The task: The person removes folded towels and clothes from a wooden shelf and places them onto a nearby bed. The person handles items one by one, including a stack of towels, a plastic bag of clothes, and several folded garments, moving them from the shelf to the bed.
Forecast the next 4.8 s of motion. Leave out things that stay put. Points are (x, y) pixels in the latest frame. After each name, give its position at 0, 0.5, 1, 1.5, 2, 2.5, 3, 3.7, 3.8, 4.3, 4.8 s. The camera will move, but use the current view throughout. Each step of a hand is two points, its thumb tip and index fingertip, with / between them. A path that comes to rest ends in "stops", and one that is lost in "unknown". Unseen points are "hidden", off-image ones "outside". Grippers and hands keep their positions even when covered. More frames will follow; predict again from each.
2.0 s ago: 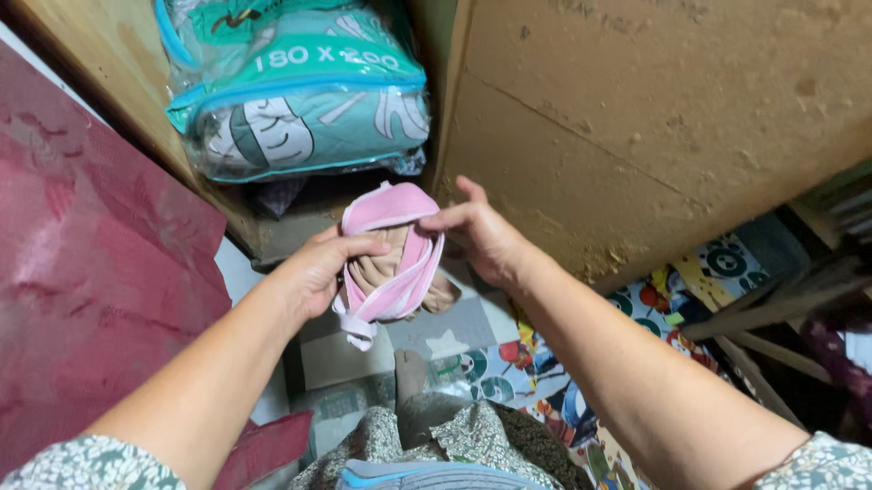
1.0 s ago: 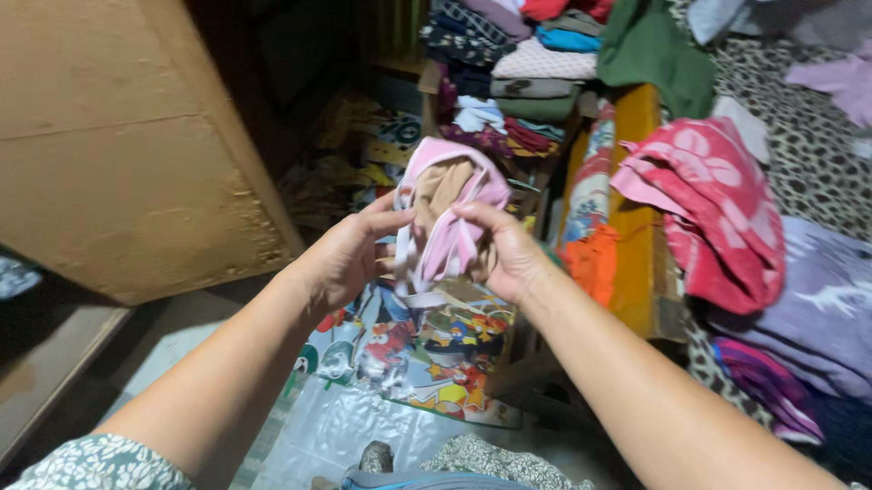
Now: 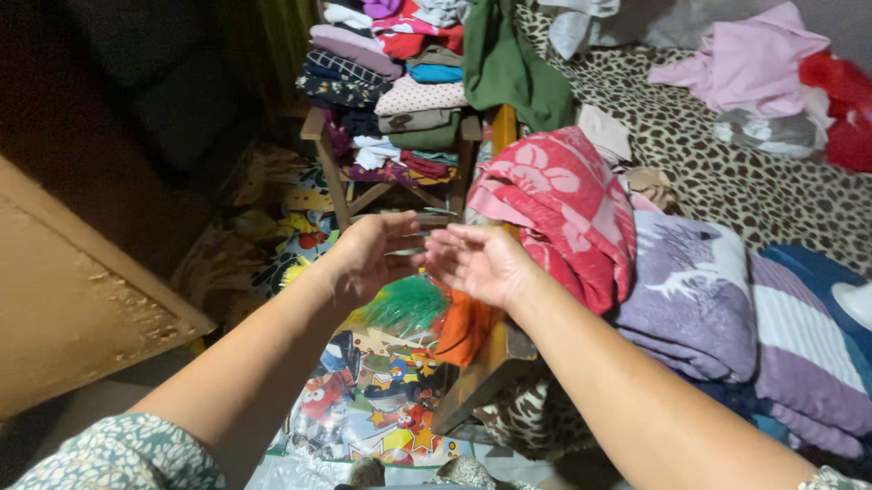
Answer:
left hand: (409, 215)/(421, 230) (194, 274)/(210, 278) outside outside outside outside outside outside outside outside outside
right hand: (458, 226)/(441, 232) (239, 253)/(229, 272) outside outside outside outside outside outside outside outside outside

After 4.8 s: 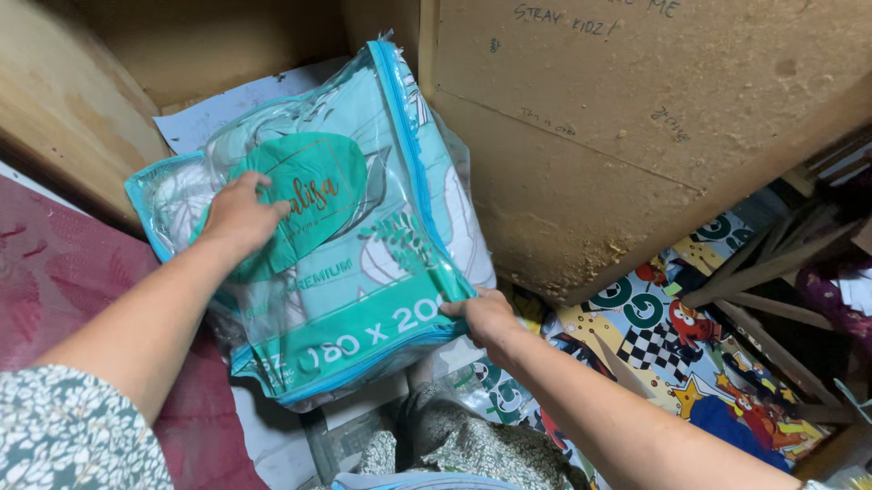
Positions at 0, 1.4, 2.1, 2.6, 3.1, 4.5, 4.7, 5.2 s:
teal plastic bedding bag: (327, 238) (390, 301) outside hidden hidden outside outside hidden
left hand: (286, 208)/(264, 184) (377, 249)/(366, 258) outside unknown
right hand: (443, 307)/(448, 309) (498, 396)/(512, 399) outside outside unknown

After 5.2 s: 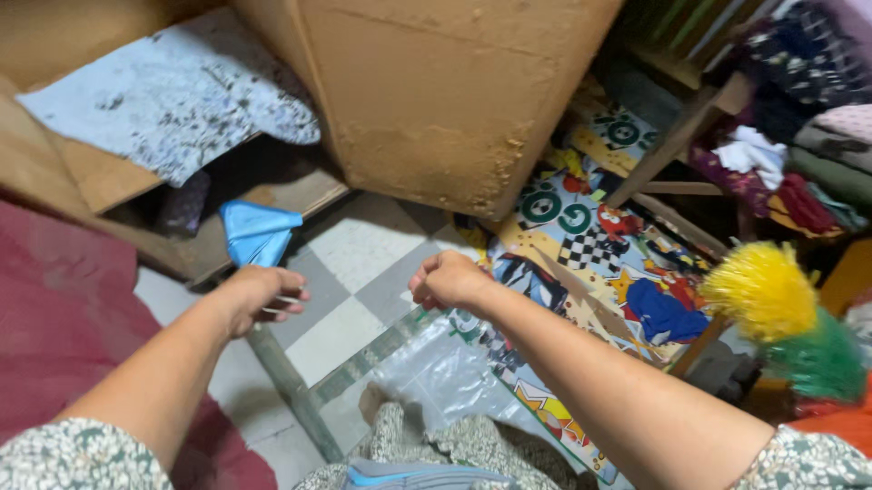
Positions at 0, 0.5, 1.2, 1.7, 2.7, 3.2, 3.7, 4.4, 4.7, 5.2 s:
left hand: (300, 281)/(305, 284) (170, 214)/(181, 221) (112, 186)/(125, 192) (45, 203)/(50, 207) (85, 91)/(88, 89) outside outside outside outside outside
right hand: (416, 296)/(415, 292) (320, 193)/(321, 194) (257, 146)/(255, 146) (247, 142)/(245, 142) (141, 64)/(136, 64) outside outside outside outside outside

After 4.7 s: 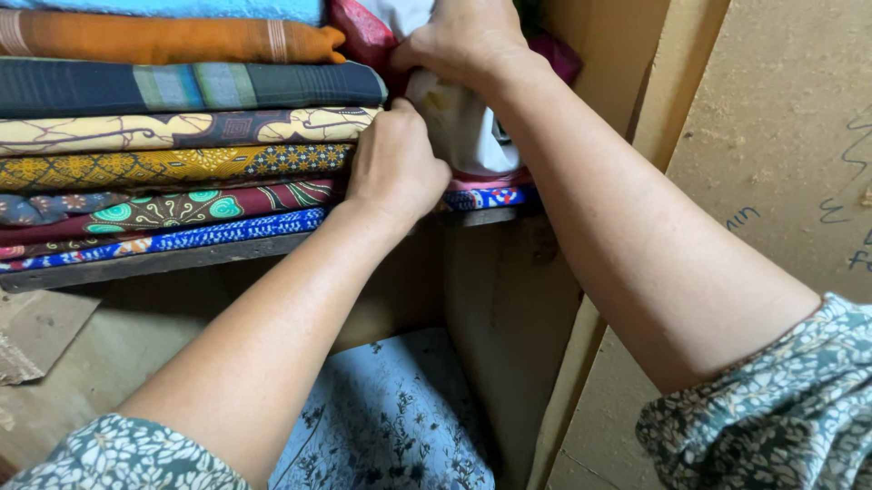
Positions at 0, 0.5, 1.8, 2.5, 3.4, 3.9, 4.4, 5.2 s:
green, white and red clothes bundle: (450, 82) (462, 105) outside outside hidden hidden hidden hidden
left hand: (422, 157)/(405, 123) (412, 140)/(417, 146) (429, 364)/(479, 320) outside unknown
right hand: (391, 60)/(429, 28) (436, 94)/(488, 7) outside/(695, 390) unknown

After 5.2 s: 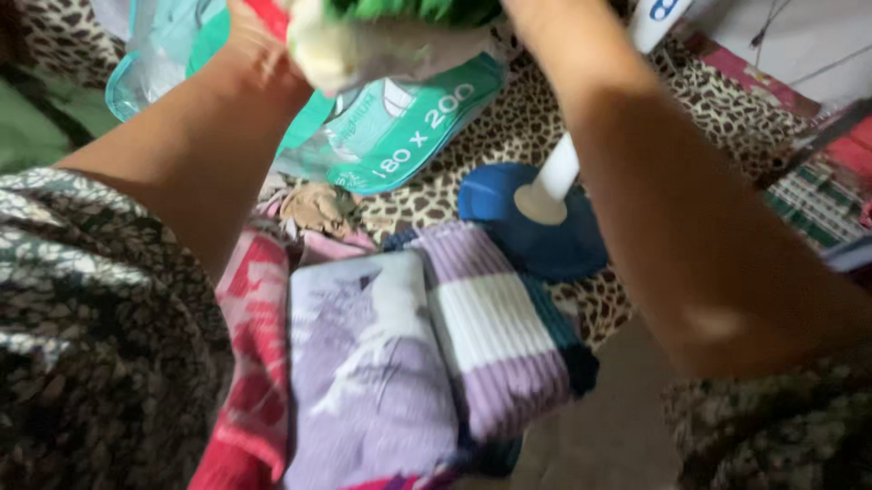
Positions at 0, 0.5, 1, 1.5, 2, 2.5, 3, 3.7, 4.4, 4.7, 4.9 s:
green, white and red clothes bundle: (388, 30) (348, 201) (367, 174) (372, 182) (355, 184) stops
left hand: (306, 185)/(339, 183) (333, 199)/(348, 205) (304, 201)/(313, 216) (347, 248)/(326, 226) (259, 272)/(251, 256) outside/(79, 457) outside unknown

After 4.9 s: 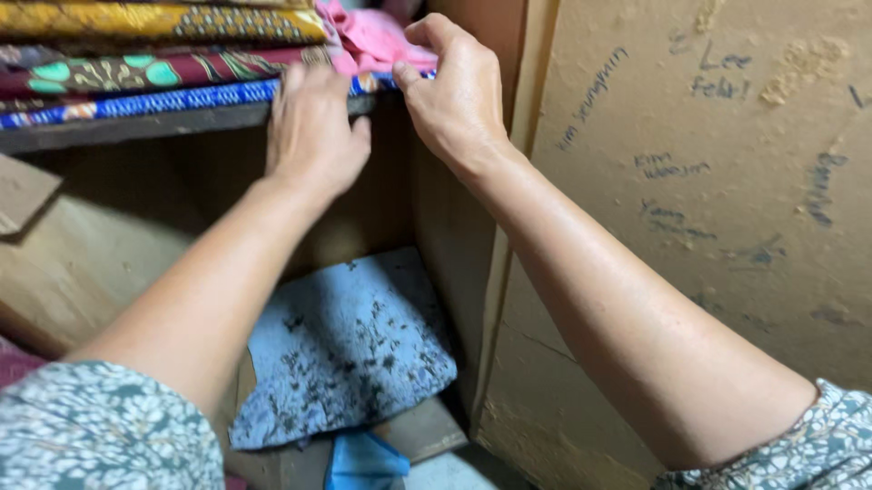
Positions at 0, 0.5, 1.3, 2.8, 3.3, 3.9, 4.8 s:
folded pink cloth: (375, 41) (350, 71) (362, 66) outside outside hidden hidden
left hand: (362, 121)/(353, 80) (322, 164)/(320, 103) (330, 162)/(327, 104) outside outside unknown
right hand: (397, 69)/(413, 39) (333, 98)/(373, 71) (387, 88)/(398, 78) outside outside unknown

